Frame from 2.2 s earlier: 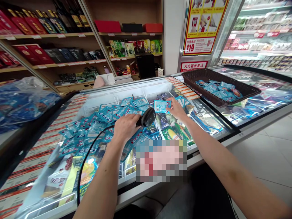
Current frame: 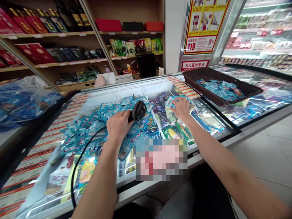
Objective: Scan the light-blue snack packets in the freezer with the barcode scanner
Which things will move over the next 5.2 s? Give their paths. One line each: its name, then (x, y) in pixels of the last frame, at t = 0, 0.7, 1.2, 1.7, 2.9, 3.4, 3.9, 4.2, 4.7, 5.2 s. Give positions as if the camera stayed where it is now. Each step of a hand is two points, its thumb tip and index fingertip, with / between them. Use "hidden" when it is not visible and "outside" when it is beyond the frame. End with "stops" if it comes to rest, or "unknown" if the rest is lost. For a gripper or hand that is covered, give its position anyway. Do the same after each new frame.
black corded barcode scanner: (138, 112) (127, 110) (128, 110) (130, 110) (148, 116) (148, 116) (146, 115) (146, 115) (133, 110) (125, 108)
light-blue snack packet: hidden (143, 139) (144, 139) (152, 120) (163, 102) (162, 102) (170, 101) (170, 104) (171, 104) (173, 102)
left hand: (133, 118)/(132, 113) (123, 118)/(120, 114) (125, 118)/(122, 113) (126, 118)/(123, 114) (141, 122)/(141, 116) (141, 122)/(141, 116) (139, 122)/(140, 116) (139, 122)/(140, 116) (127, 118)/(127, 113) (122, 117)/(119, 113)
right hand: (170, 107)/(170, 104) (147, 131)/(147, 129) (143, 142)/(138, 132) (153, 118)/(156, 112) (165, 103)/(170, 104) (164, 103)/(170, 105) (172, 102)/(174, 97) (166, 107)/(168, 104) (166, 106)/(165, 101) (146, 113)/(143, 106)

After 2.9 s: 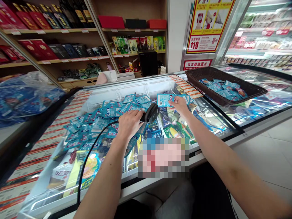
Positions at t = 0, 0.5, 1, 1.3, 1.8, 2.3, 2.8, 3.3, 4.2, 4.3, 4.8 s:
black corded barcode scanner: (150, 114) (150, 114) (148, 113) (149, 113) (136, 108) (128, 106) (131, 107) (143, 112) (150, 114) stops
light-blue snack packet: (165, 100) (164, 100) (172, 100) (172, 102) (174, 102) (176, 101) stops
light-blue snack packet: hidden hidden hidden hidden (147, 105) (147, 105) (153, 106) (158, 106) (159, 103) stops
left hand: (144, 120)/(144, 114) (144, 120)/(144, 114) (142, 119)/(143, 113) (141, 119)/(142, 114) (130, 116)/(129, 110) (125, 114)/(121, 110) (126, 115)/(124, 110) (136, 118)/(136, 113) (143, 120)/(143, 114) stops
right hand: (168, 101)/(172, 103) (167, 101)/(173, 103) (175, 100)/(177, 96) (169, 105)/(170, 102) (168, 104)/(167, 100) (148, 111)/(145, 104) (155, 108)/(157, 100) (159, 112)/(160, 101) (161, 106)/(165, 106) (162, 106)/(165, 107) (161, 107)/(163, 106)

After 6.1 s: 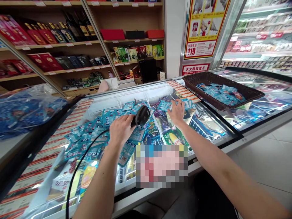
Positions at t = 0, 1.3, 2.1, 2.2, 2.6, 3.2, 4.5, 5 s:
black corded barcode scanner: (141, 116) (137, 120) (143, 122) (144, 122) (145, 122) (146, 122) (139, 120) (133, 118)
light-blue snack packet: hidden (152, 114) (154, 111) (155, 111) (155, 111) (155, 110) (159, 107) (163, 105)
left hand: (135, 123)/(134, 117) (131, 127)/(130, 122) (136, 128)/(136, 122) (136, 128)/(137, 122) (137, 128)/(138, 123) (138, 128)/(139, 122) (132, 126)/(132, 120) (127, 126)/(127, 120)
right hand: (169, 108)/(172, 101) (155, 119)/(159, 111) (159, 113)/(159, 105) (159, 114)/(159, 106) (159, 114)/(159, 106) (159, 114)/(159, 106) (163, 111)/(164, 102) (161, 110)/(162, 113)

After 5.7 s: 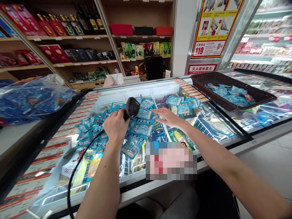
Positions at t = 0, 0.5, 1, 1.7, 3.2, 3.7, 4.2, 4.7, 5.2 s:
black corded barcode scanner: (131, 108) (131, 109) (134, 108) (150, 114) (153, 116) (153, 115) (149, 114) (138, 110) (130, 109)
light-blue snack packet: (145, 114) (150, 115) (157, 112) (163, 107) (163, 106) (163, 106) (168, 104) (174, 101) (176, 99)
left hand: (129, 116)/(126, 112) (129, 116)/(125, 112) (130, 117)/(127, 111) (143, 121)/(144, 116) (145, 121)/(146, 116) (144, 120)/(146, 115) (142, 120)/(142, 115) (133, 118)/(131, 112) (127, 117)/(124, 112)
right hand: (156, 120)/(151, 112) (155, 117)/(155, 115) (158, 119)/(160, 107) (164, 111)/(166, 104) (165, 110)/(165, 106) (165, 110)/(165, 102) (171, 107)/(173, 98) (171, 107)/(170, 106) (157, 113)/(155, 109)

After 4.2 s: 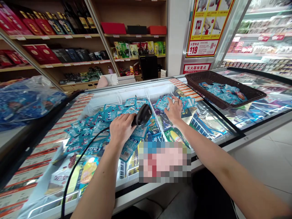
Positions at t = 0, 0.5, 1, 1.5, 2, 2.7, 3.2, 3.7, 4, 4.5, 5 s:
black corded barcode scanner: (142, 116) (131, 112) (123, 111) (126, 111) (135, 113) (145, 115) (148, 111) (149, 113) stops
light-blue snack packet: (162, 104) (168, 101) (170, 99) stops
light-blue snack packet: hidden (142, 118) (142, 118) (145, 117) (157, 109) (158, 105) (160, 105) (159, 105) (160, 105) (160, 105) hidden
left hand: (136, 122)/(136, 117) (126, 120)/(124, 114) (120, 119)/(117, 114) (122, 121)/(119, 114) (129, 121)/(129, 115) (138, 121)/(138, 116) (141, 118)/(141, 112) (141, 120)/(142, 114) stops
right hand: (166, 107)/(167, 98) (165, 108)/(165, 106) (151, 114)/(150, 110) (146, 122)/(151, 114) (160, 108)/(162, 104) (160, 107)/(161, 105) stops

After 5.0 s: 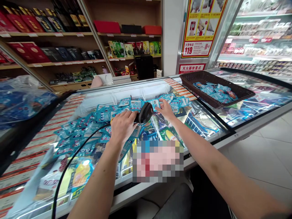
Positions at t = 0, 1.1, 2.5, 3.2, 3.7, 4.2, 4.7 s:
black corded barcode scanner: (144, 113) (124, 115) (133, 117) (140, 119) stops
light-blue snack packet: hidden (138, 117) (150, 111) (153, 109) stops
left hand: (136, 120)/(137, 114) (119, 123)/(117, 117) (125, 124)/(125, 118) (133, 124)/(133, 119) (132, 124)/(133, 118) stops

